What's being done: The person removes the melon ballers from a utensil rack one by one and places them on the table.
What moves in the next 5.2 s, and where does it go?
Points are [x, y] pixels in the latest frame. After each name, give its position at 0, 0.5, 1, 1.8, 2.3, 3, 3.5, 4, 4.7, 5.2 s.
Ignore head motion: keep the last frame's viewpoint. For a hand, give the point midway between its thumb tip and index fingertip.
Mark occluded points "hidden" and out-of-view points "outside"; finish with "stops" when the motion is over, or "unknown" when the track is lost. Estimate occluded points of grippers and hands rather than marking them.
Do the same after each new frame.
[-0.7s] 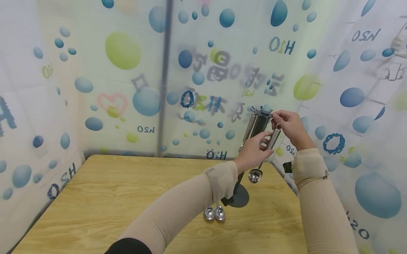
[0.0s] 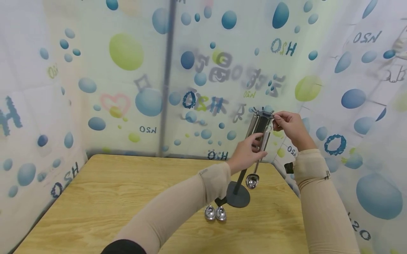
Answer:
large steel scoop: [260, 157] [254, 158] [249, 160] [238, 161] [230, 162] [220, 165] [210, 168] [203, 175] [198, 188] [198, 193]
left hand: [262, 143] [257, 145] [252, 145] [242, 148] [233, 148] [223, 151] [213, 155] [204, 161] [198, 173] [196, 177]

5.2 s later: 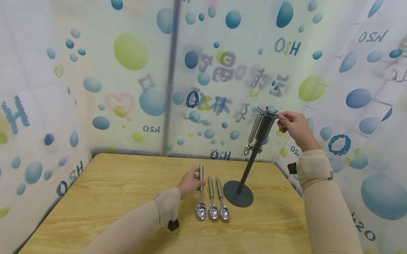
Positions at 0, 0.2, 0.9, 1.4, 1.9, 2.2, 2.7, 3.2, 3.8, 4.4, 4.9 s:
left hand: [200, 176] [199, 176] [199, 182] [200, 184] [199, 187] [198, 186] [199, 174] [217, 154] [236, 135] [245, 126] [251, 125]

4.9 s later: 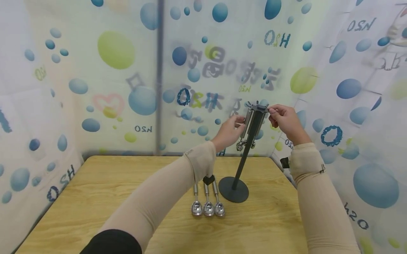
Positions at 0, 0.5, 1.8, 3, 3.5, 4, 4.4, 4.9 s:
small steel melon baller: [244, 130] [244, 129] [238, 130] [228, 134] [222, 135] [213, 139] [205, 143] [199, 148]
left hand: [242, 121] [245, 121] [242, 120] [231, 123] [224, 126] [215, 129] [206, 132] [200, 137]

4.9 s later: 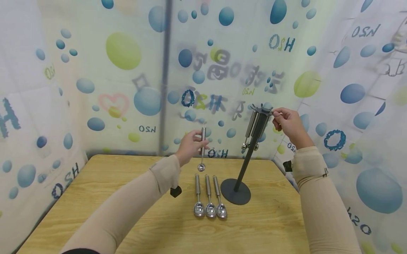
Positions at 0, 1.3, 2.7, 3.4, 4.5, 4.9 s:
small steel melon baller: [203, 149] [187, 170] [186, 194] [186, 194] [189, 196] [189, 196]
left hand: [204, 138] [188, 159] [186, 186] [184, 186] [191, 164] [204, 149]

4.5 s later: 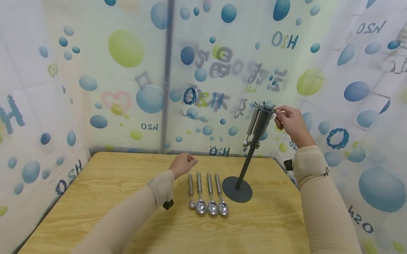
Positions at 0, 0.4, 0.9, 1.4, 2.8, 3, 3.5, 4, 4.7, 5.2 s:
left hand: [193, 162] [206, 147] [222, 139] [230, 134] [235, 131] [235, 131] [236, 131] [240, 131] [247, 131] [250, 129]

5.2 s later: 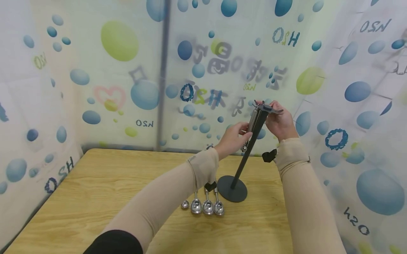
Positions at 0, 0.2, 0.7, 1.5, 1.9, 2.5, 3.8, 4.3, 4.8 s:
small steel melon baller: [249, 128] [249, 129] [245, 131] [240, 129] [238, 130] [222, 135] [186, 158] [178, 169] [176, 183]
left hand: [248, 128] [248, 128] [246, 127] [240, 122] [238, 121] [224, 127] [186, 151] [177, 163] [175, 177]

